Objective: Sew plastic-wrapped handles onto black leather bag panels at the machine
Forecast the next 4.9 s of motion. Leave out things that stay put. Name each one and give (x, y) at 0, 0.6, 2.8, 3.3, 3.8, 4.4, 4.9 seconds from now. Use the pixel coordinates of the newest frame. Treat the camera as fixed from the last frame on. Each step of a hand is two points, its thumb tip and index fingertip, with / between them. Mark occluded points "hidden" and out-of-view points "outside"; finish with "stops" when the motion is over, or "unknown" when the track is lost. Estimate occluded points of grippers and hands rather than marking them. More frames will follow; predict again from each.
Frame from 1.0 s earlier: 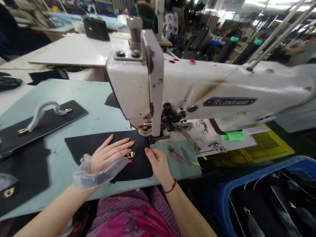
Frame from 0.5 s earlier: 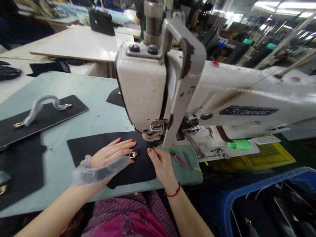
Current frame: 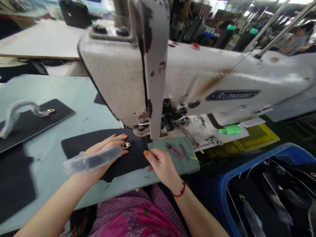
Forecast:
black leather bag panel with plastic-wrapped handle: (106, 153) (105, 161) (102, 144) (110, 145) (107, 145) (105, 145) (110, 160)
left hand: (124, 153)/(123, 145) (123, 148)/(122, 137) unknown
right hand: (145, 152)/(151, 165) (145, 157)/(145, 168) (142, 137)/(142, 150) (142, 137)/(142, 150) (146, 146)/(145, 157) (147, 161)/(146, 173) (149, 160)/(149, 172)

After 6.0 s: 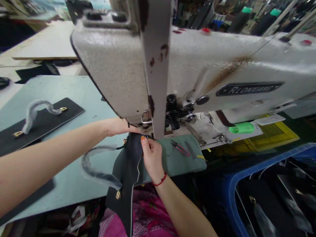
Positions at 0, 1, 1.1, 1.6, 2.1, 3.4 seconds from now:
black leather bag panel with plastic-wrapped handle: (128, 172) (144, 170) (145, 171) (147, 183) (146, 182) (140, 157)
left hand: (145, 132)/(148, 125) (133, 164)/(130, 149) (134, 165)/(133, 151) (144, 161)/(141, 155) unknown
right hand: (143, 138)/(146, 151) (152, 168)/(151, 166) (151, 169)/(150, 165) (152, 169)/(153, 170) (151, 169)/(153, 177) (146, 143)/(146, 150)

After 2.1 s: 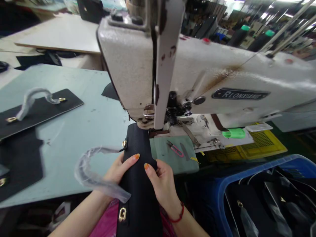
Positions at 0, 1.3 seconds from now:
black leather bag panel with plastic-wrapped handle: (139, 176) (136, 153)
right hand: (146, 164)/(146, 173) (143, 139)/(142, 146)

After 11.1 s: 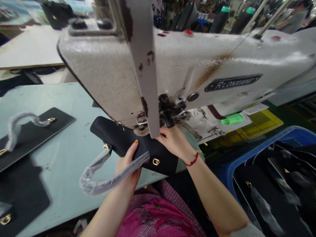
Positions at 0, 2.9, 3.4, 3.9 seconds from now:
black leather bag panel with plastic-wrapped handle: (134, 145) (132, 141) (128, 136) (125, 129)
left hand: (138, 143)/(136, 139) (146, 160)/(148, 165) unknown
right hand: (154, 134)/(158, 141) (151, 158)/(152, 169) (149, 149)/(149, 160) (150, 151)/(147, 158)

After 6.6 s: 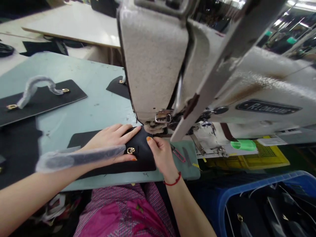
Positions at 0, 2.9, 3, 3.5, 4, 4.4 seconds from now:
black leather bag panel with plastic-wrapped handle: (113, 151) (103, 132) (100, 132) (100, 133) (98, 134) (99, 152)
left hand: (135, 158)/(140, 128) (117, 145)/(120, 148) (134, 145)/(137, 149) (147, 132)/(139, 141) (147, 129)/(141, 138) (146, 129)/(144, 139)
right hand: (148, 138)/(155, 150) (149, 131)/(141, 140) (149, 130)/(142, 140) (148, 156)/(144, 166) (147, 158)/(145, 169) (148, 158)/(143, 166)

